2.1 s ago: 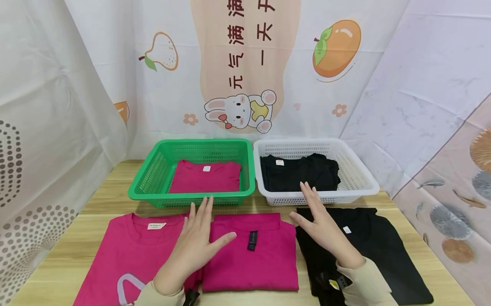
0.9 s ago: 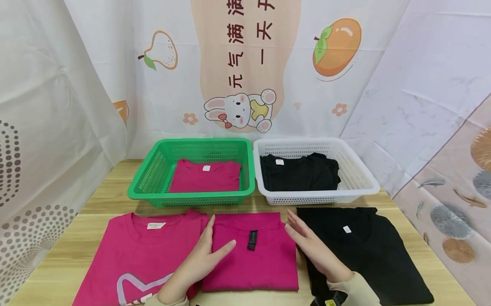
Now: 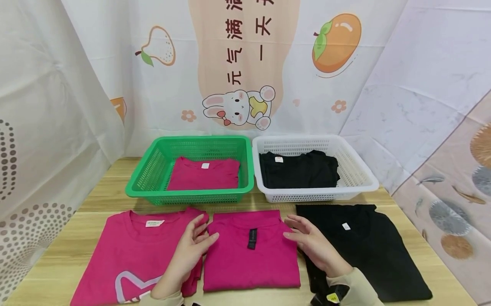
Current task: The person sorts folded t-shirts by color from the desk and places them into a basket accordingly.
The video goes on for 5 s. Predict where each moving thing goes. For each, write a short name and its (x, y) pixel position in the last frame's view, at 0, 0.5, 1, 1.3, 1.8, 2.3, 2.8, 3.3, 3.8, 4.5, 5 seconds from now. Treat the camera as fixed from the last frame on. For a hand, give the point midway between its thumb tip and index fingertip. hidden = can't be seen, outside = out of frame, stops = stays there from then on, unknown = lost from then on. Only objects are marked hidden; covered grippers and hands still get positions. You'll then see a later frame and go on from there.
plain magenta t-shirt with black label: (252, 252) (252, 252) (253, 254) (254, 255) (253, 257) (253, 257) (252, 254) (246, 241) (241, 222) (234, 198) (227, 184)
left hand: (208, 227) (219, 234) (224, 244) (225, 245) (227, 246) (227, 248) (223, 244) (215, 231) (207, 215) (201, 190) (195, 175)
right hand: (286, 225) (282, 231) (279, 240) (279, 241) (275, 248) (276, 244) (277, 239) (275, 224) (277, 208) (270, 176) (265, 166)

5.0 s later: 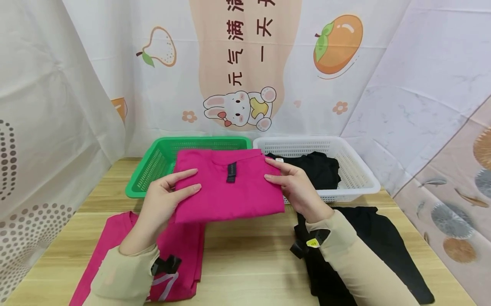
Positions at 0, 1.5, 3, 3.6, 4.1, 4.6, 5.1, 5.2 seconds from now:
plain magenta t-shirt with black label: (228, 185) (213, 160) (208, 166) (206, 167) (206, 175) stops
left hand: (195, 176) (183, 152) (175, 159) (174, 160) (178, 162) (183, 166) (178, 180) (177, 182)
right hand: (266, 167) (242, 151) (234, 156) (234, 155) (235, 157) (232, 161) (233, 171) (232, 173)

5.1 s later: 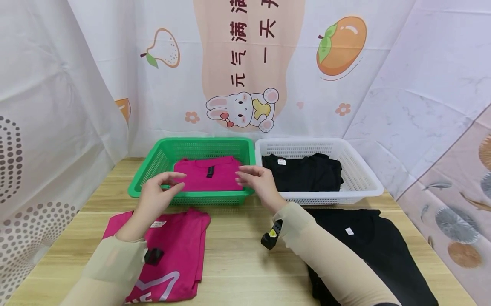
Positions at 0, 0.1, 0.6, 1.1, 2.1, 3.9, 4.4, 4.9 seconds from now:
left hand: (180, 180) (179, 183) (171, 199) (160, 211) (135, 232) (104, 243) (108, 243) (122, 240)
right hand: (235, 171) (235, 174) (230, 192) (224, 208) (213, 229) (207, 242) (205, 242) (198, 249)

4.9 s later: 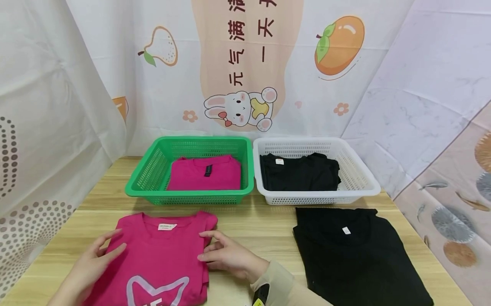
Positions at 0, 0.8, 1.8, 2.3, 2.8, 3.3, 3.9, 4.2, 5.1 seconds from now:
pink t-shirt with star print: (155, 263) (165, 265) (165, 254) (165, 249) (171, 237) (177, 222) (184, 206) (188, 196) (195, 174)
left hand: (118, 239) (132, 251) (127, 242) (123, 235) (126, 221) (132, 210) (139, 197) (142, 189) (148, 167)
right hand: (195, 248) (197, 251) (205, 242) (208, 234) (214, 223) (218, 207) (223, 191) (228, 180) (236, 157)

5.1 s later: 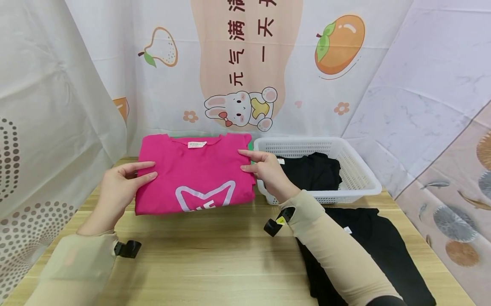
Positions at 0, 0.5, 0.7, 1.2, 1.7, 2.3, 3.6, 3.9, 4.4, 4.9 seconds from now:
pink t-shirt with star print: (196, 174) (198, 166) (200, 164) (202, 161) (204, 162) (205, 162) (200, 173) stops
left hand: (149, 167) (153, 158) (156, 155) (160, 151) (163, 151) (165, 150) (164, 153) (172, 153) (180, 164) (191, 171)
right hand: (237, 157) (238, 152) (239, 151) (239, 152) (239, 153) (238, 151) (242, 157) (243, 157) (247, 166) (253, 178)

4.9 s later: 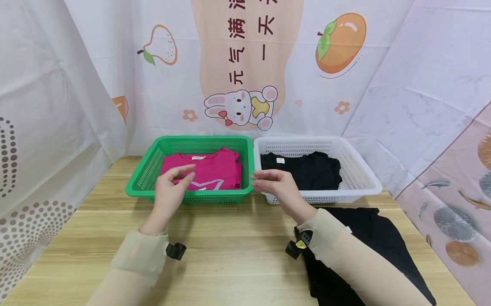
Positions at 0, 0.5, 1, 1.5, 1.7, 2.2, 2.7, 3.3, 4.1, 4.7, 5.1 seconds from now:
black folded t-shirt: (362, 254) (362, 254) (362, 254) (362, 254) (362, 254) (362, 254) (362, 254) (362, 254) (362, 254) (356, 256) (347, 257)
left hand: (191, 171) (208, 182) (226, 195) (243, 204) (253, 209) (274, 215) (288, 224) (303, 240) (306, 245) (306, 247) (307, 251)
right hand: (253, 177) (262, 188) (272, 194) (290, 197) (302, 198) (331, 199) (360, 207) (385, 214) unknown

